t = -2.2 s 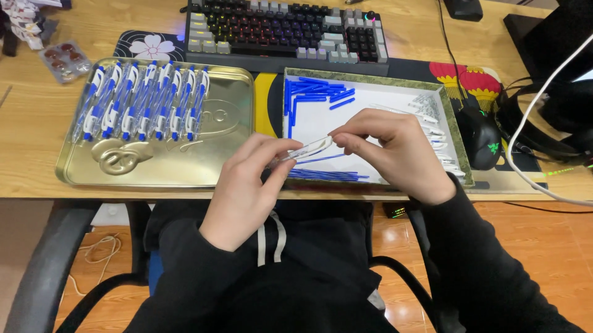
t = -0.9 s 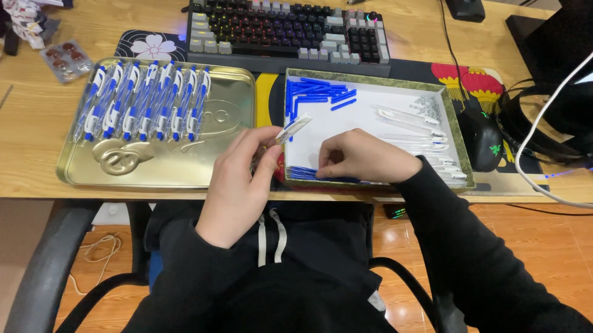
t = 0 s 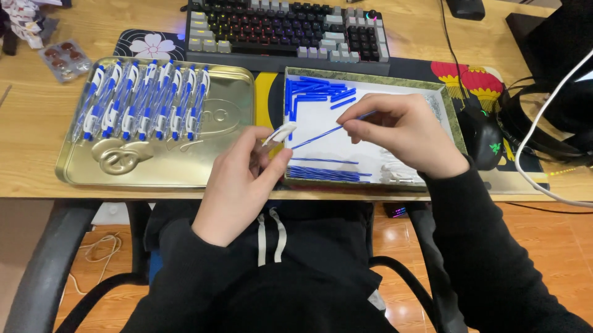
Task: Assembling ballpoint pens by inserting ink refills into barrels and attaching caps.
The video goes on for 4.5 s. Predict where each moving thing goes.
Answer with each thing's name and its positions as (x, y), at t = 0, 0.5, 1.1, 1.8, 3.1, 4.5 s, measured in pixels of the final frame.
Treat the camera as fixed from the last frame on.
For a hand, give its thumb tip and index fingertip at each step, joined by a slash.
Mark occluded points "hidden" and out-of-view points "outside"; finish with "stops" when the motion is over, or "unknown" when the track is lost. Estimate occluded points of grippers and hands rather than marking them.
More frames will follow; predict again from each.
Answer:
clear pen barrel with white clip: (275, 141) (278, 152) (275, 150) (276, 151) (282, 158) (283, 157)
thin blue ink refill: (329, 132) (336, 120) (333, 117) hidden hidden hidden
left hand: (289, 154)/(280, 141) (285, 159)/(297, 128) (279, 157)/(292, 128) (282, 158)/(285, 139) (291, 165)/(296, 147) (292, 165)/(298, 148)
right hand: (345, 127)/(337, 125) (353, 115)/(350, 112) (354, 110)/(350, 109) (368, 157)/(367, 148) (335, 176)/(335, 173) (357, 111)/(354, 114)

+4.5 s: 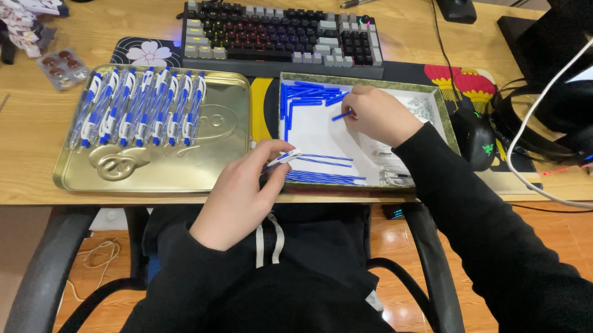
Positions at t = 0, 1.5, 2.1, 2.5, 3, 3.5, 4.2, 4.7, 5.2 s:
clear pen barrel with white clip: (278, 161) (271, 167) (277, 170) (264, 153) (240, 179) (238, 184) stops
blue plastic pen plunger: (344, 115) (313, 147) (303, 157) (269, 137) (207, 137) hidden hidden hidden hidden
black computer mouse: (475, 140) (475, 140) (475, 140) (473, 132) (471, 127) stops
left hand: (287, 168)/(292, 152) (294, 162)/(298, 155) (299, 166)/(303, 157) (279, 149)/(276, 143) (207, 120)/(215, 166) (213, 133)/(213, 160) (212, 136)/(210, 165) (212, 138)/(226, 143) (187, 125)/(228, 147)
right hand: (352, 114)/(349, 117) (307, 155)/(300, 147) (306, 159)/(303, 158) (463, 88)/(451, 81) (463, 129)/(480, 110) (466, 129)/(476, 114) (466, 128)/(483, 113) stops

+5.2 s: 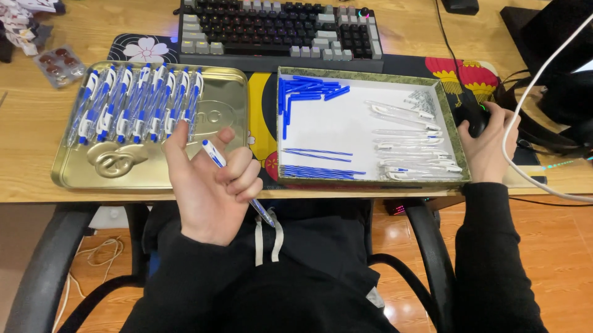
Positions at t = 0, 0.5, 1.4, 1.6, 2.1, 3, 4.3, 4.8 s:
clear pen barrel with white clip: (238, 183) (239, 183) (159, 86) (144, 81) hidden hidden hidden hidden
clear pen barrel with white clip: (403, 119) (403, 119) (403, 119) (403, 119) (403, 119) (398, 115) (353, 101) (253, 112)
black computer mouse: (473, 119) (474, 120) (475, 121) (475, 120) (470, 131) stops
left hand: (183, 122)/(225, 144) (213, 138)/(231, 141) (159, 92)/(157, 67) (139, 91)/(149, 78) (159, 89)/(159, 86) (174, 91)/(163, 83) (285, 121)/(288, 89) (229, 113)/(230, 101)
right hand: (468, 123)/(486, 106) (468, 124)/(487, 106) (468, 123)/(487, 107) (468, 123)/(487, 106) (482, 100)/(496, 77) (394, 123)/(396, 111) (357, 99)/(363, 94) (327, 136)/(323, 122)

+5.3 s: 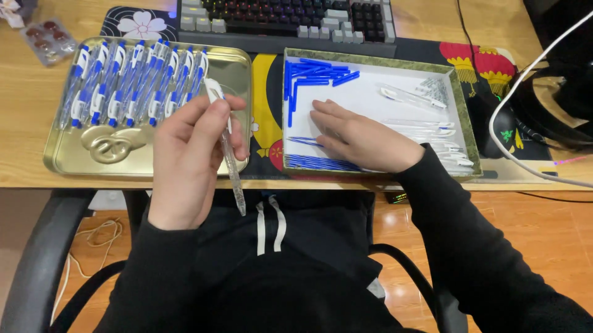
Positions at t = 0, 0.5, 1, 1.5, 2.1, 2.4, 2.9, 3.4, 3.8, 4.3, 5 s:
clear pen barrel with white clip: (227, 148) (226, 149) (228, 151) (229, 151) (227, 150) (231, 152) (240, 156) (239, 157) (239, 157) (292, 151) (292, 157)
small metal spring: hidden hidden hidden hidden hidden hidden hidden hidden hidden (433, 50) (317, 143)
left hand: (223, 105)/(245, 109) (220, 107)/(243, 113) (223, 107)/(244, 114) (224, 109)/(246, 115) (227, 106)/(249, 113) (232, 109)/(253, 116) (241, 114)/(262, 122) (240, 116)/(260, 123) (240, 118)/(259, 126) (307, 156)/(311, 134) (304, 160)/(306, 147)
right hand: (320, 142)/(309, 118) (299, 150)/(291, 134) (296, 133)/(289, 116) (298, 130)/(293, 106) (361, 91)/(359, 76) (352, 101)/(346, 87) (420, 93)/(425, 94) (423, 93)/(428, 91) (428, 87)/(425, 89) (438, 53)/(434, 57) (323, 145)/(319, 144)

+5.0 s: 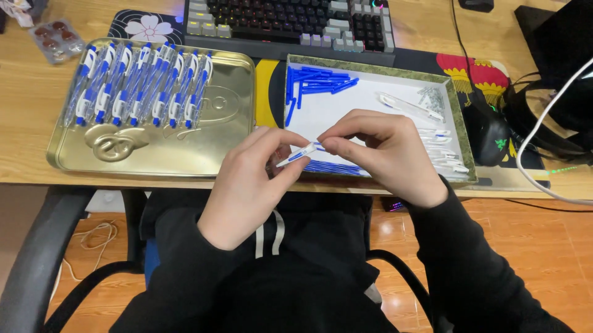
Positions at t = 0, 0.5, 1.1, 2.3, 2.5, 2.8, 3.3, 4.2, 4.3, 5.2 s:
clear pen barrel with white clip: (293, 158) (294, 161) (290, 152) (276, 147) (268, 149) (273, 157) (280, 161) (267, 149) (266, 148) (275, 155)
thin blue ink refill: hidden hidden (323, 143) (332, 137) (332, 140) (323, 148) (314, 156) hidden hidden hidden
blue plastic pen plunger: (346, 86) (346, 86) (346, 86) (346, 86) (346, 86) (346, 86) (346, 86) (344, 87) (346, 87) (336, 105)
left hand: (305, 160)/(307, 148) (311, 163)/(313, 148) (303, 155)/(306, 142) (289, 148)/(300, 125) (291, 148)/(293, 138) (298, 155)/(300, 151) (304, 161)/(301, 155) (288, 144)/(293, 136) (287, 142)/(292, 132) (299, 152)/(299, 144)
right hand: (324, 145)/(320, 144) (318, 151)/(315, 150) (322, 153)/(322, 143) (331, 138)/(331, 141) (333, 143)/(331, 145) (333, 150)/(326, 149) (326, 160)/(320, 159) (340, 114)/(341, 89) (339, 117)/(341, 93) (328, 116)/(328, 123)

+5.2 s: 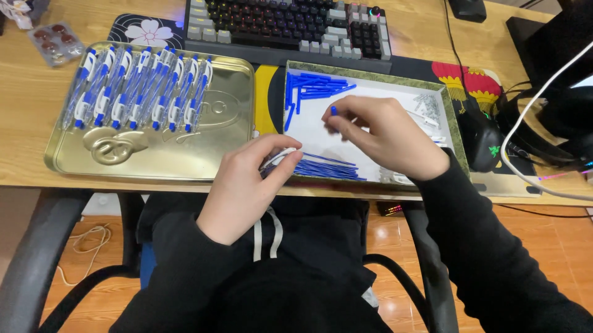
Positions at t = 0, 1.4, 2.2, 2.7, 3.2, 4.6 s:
clear pen barrel with white clip: (275, 160) (269, 166) (277, 167) (281, 171) (272, 171) (278, 161)
blue plastic pen plunger: (335, 111) (324, 138) (313, 151) (330, 147) (317, 142) (305, 148)
left hand: (299, 157)/(299, 149) (306, 157)/(309, 149) (304, 159)/(306, 151) (309, 162)/(313, 156) (301, 158)/(306, 150) (303, 157)/(302, 134)
right hand: (328, 122)/(327, 128) (323, 146)/(316, 137) (320, 157)/(318, 152) (318, 158)/(312, 149) (331, 128)/(325, 131) (320, 149)/(300, 148)

